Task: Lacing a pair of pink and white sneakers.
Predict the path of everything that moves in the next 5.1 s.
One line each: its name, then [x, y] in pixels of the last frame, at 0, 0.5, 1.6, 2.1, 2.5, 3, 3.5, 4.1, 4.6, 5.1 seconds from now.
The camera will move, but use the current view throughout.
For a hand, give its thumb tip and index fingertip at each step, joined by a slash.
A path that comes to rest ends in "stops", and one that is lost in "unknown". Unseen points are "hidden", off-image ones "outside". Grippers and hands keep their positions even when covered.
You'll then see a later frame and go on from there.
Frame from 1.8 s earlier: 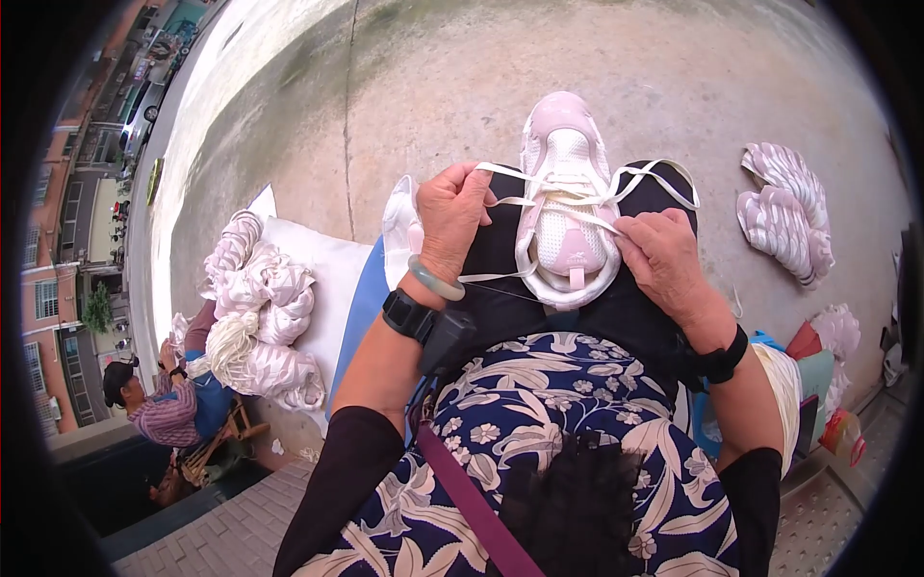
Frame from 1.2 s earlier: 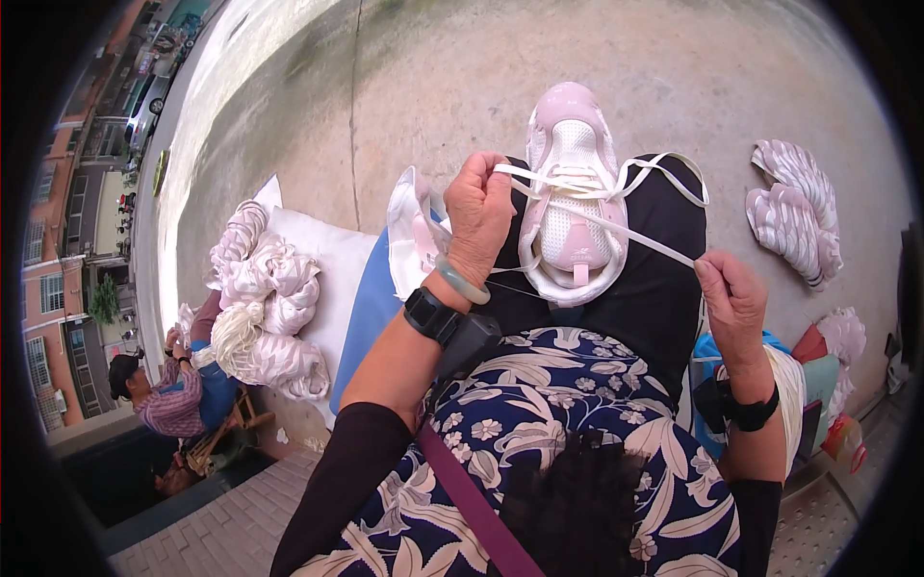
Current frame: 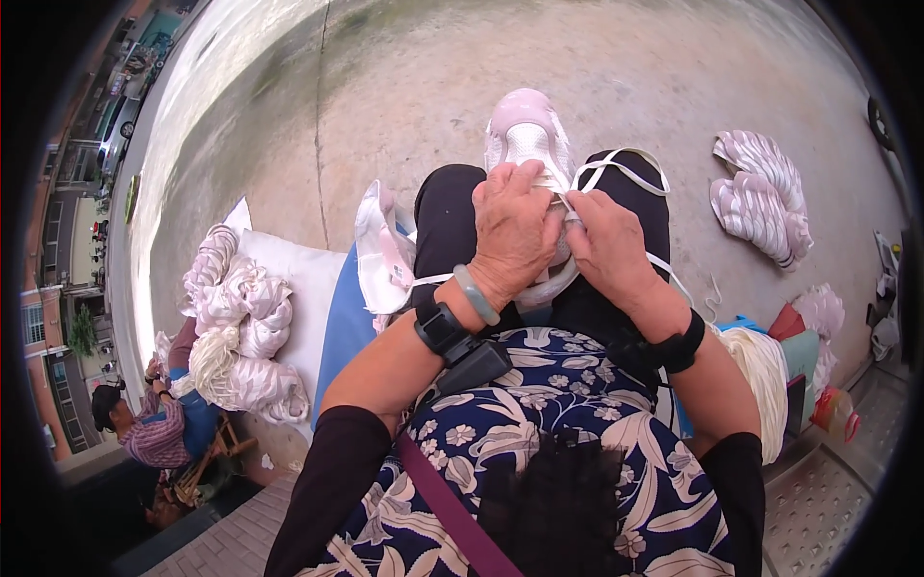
white shoelace: [560, 189] [545, 198] [536, 201] [512, 219] [530, 195] [551, 195] [570, 199] [548, 193] [526, 190] [506, 201]
left hand: [555, 211]/[550, 201] [507, 226]/[511, 223] [464, 235]/[451, 241] [489, 257]/[464, 265] [476, 205]/[464, 207] [520, 219]/[525, 212] [558, 183]/[559, 173] [352, 18]/outside [152, 182]/[155, 167] [136, 212]/[140, 193]
right hand: [574, 226]/[573, 204] [573, 234]/[589, 194] [571, 235]/[587, 197] [529, 204]/[524, 191] [649, 117]/[600, 106] [867, 148]/[846, 108] [848, 176]/[831, 144] [836, 206]/[825, 180] [829, 219]/[822, 205] unknown

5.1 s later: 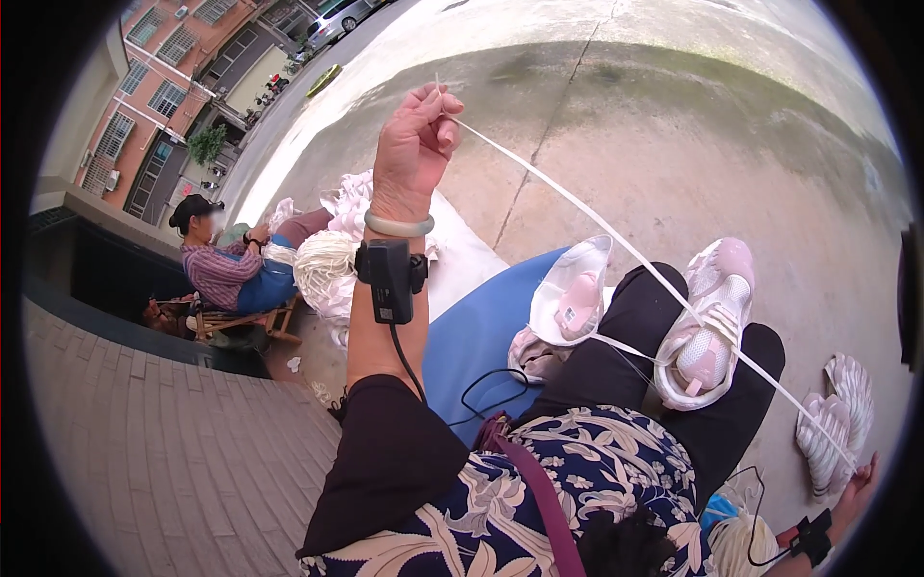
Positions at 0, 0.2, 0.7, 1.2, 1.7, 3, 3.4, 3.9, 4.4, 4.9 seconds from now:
left hand: [427, 101]/[438, 90] [540, 164]/[551, 162] [690, 340]/[690, 338] [689, 335]/[689, 328] [696, 338]/[699, 330] [695, 339]/[703, 326] [696, 334]/[704, 318] [688, 326]/[682, 311] [693, 330]/[695, 313] [684, 334]/[691, 315]

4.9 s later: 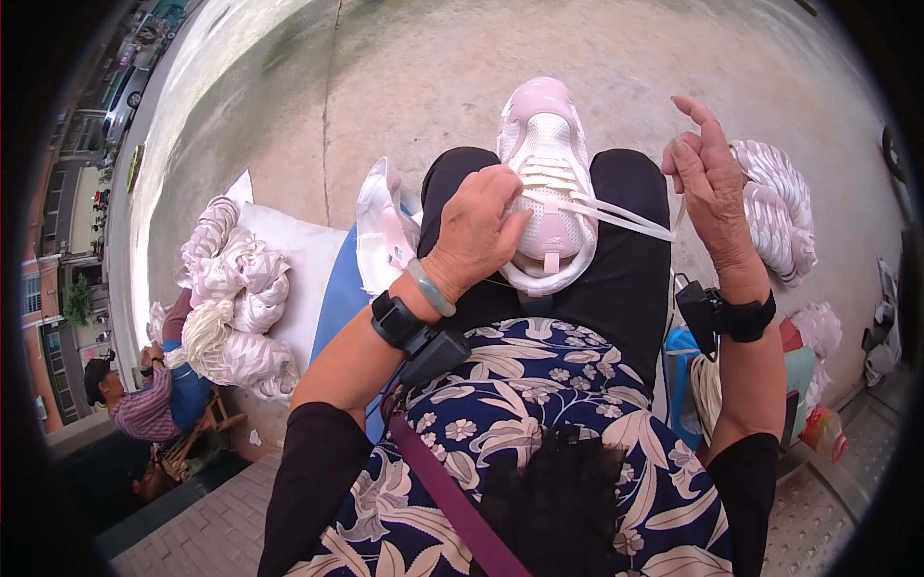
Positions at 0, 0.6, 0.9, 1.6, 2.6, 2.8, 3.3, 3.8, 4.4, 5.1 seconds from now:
left hand: [522, 214]/[516, 190] [520, 219]/[533, 201] [521, 219]/[534, 203] [516, 216]/[534, 198] [529, 209]/[534, 196] [533, 210]/[534, 197] [524, 196]/[522, 191] [356, 191]/[351, 186] [458, 189]/[460, 181] [351, 223]/[353, 218]
right hand: [675, 144]/[661, 126] [575, 226]/[575, 216] [574, 219]/[576, 208] [574, 214]/[577, 204] [572, 216]/[569, 203] [566, 208]/[564, 196] [583, 217]/[577, 202] [599, 188]/[599, 177] [609, 189]/[608, 185] [634, 212]/[636, 221]

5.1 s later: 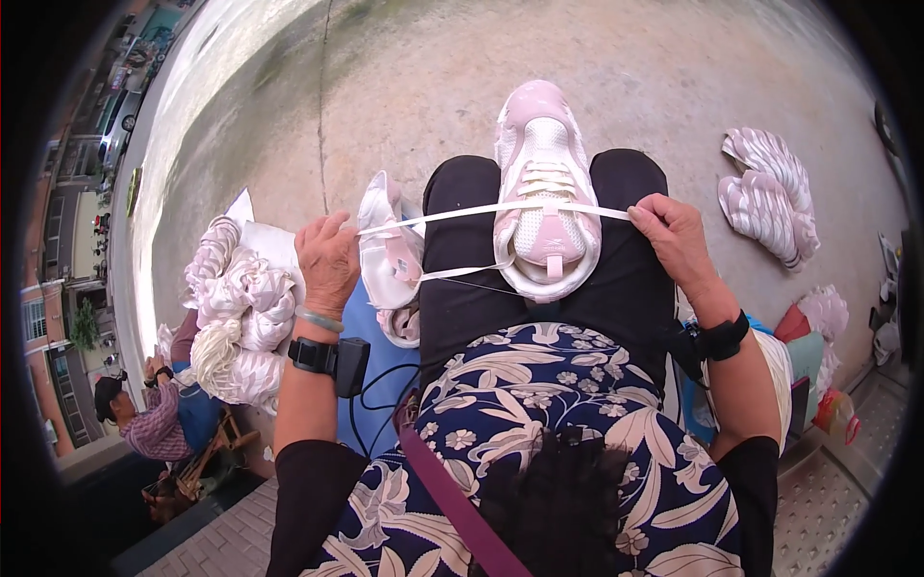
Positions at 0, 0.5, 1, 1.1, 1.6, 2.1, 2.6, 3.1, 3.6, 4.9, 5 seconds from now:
left hand: [354, 238]/[355, 233] [362, 235]/[359, 231] [348, 241]/[346, 235] [324, 231]/[320, 224] [223, 235]/[221, 233] [417, 267]/[414, 281] [501, 174]/[499, 180] [475, 207]/[468, 211] [493, 200]/[501, 200] [523, 230]/[510, 193] [521, 228]/[509, 194]
right hand: [635, 210]/[638, 219] [596, 242]/[610, 216] [614, 252]/[615, 221] [648, 250]/[643, 226] [817, 263]/[812, 243] [698, 254]/[689, 274] [607, 188]/[598, 187] [599, 204]/[595, 201] [587, 212]/[585, 205] [554, 225]/[554, 219] [546, 222]/[546, 219]

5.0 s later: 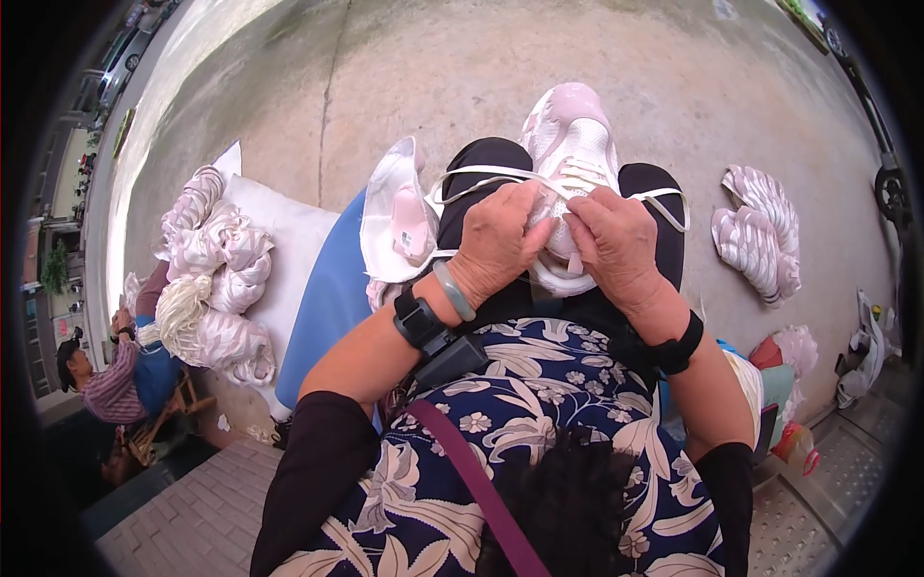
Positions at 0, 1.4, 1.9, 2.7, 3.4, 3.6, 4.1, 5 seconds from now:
white shoelace: [576, 177] [579, 190] [578, 189] [580, 190] [604, 194] [604, 196] [577, 198] [579, 201]
left hand: [548, 220]/[543, 184] [533, 175]/[535, 157] [534, 160]/[536, 157] [554, 162]/[558, 167] [593, 223]/[597, 211] [593, 216]/[595, 210] [424, 219]/[423, 221] [514, 230]/[526, 210]
right hand: [577, 218]/[578, 215] [658, 296]/[665, 275] [632, 287]/[634, 266] [649, 340]/[653, 332] [602, 241]/[613, 213] [605, 237]/[610, 215] [608, 245]/[610, 216] [597, 288]/[622, 274]

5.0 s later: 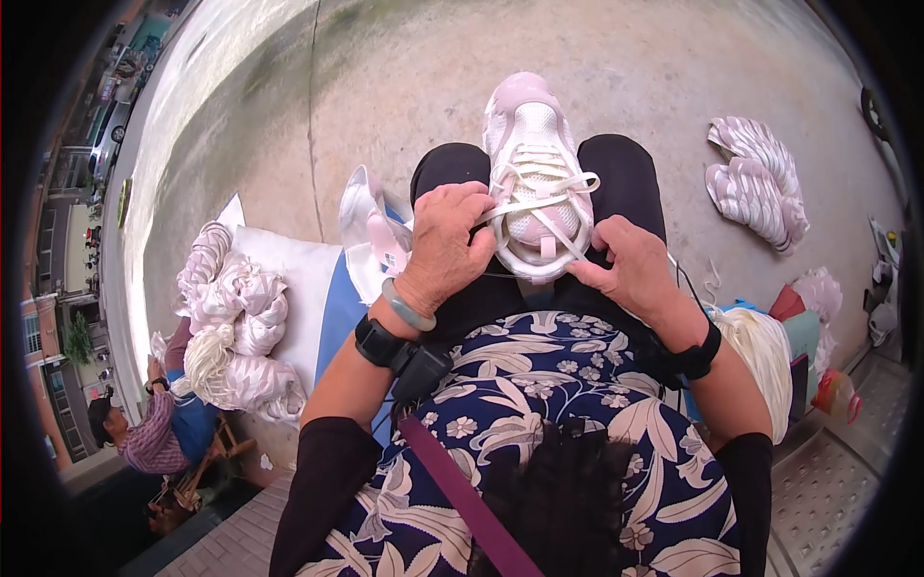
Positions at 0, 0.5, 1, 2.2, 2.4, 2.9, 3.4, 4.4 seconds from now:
left hand: [483, 226]/[489, 205] [473, 205]/[477, 191] [412, 228]/[412, 210] [442, 203]/[446, 233] [454, 195]/[462, 211] [464, 197]/[471, 199] [469, 208]/[470, 222] [488, 191]/[489, 208]
right hand: [579, 267]/[602, 248] [631, 228]/[630, 222] [696, 252]/[697, 248] [616, 220]/[614, 246] [602, 199]/[593, 202] [596, 193]/[587, 190] [594, 192]/[587, 190] [525, 227]/[532, 240]

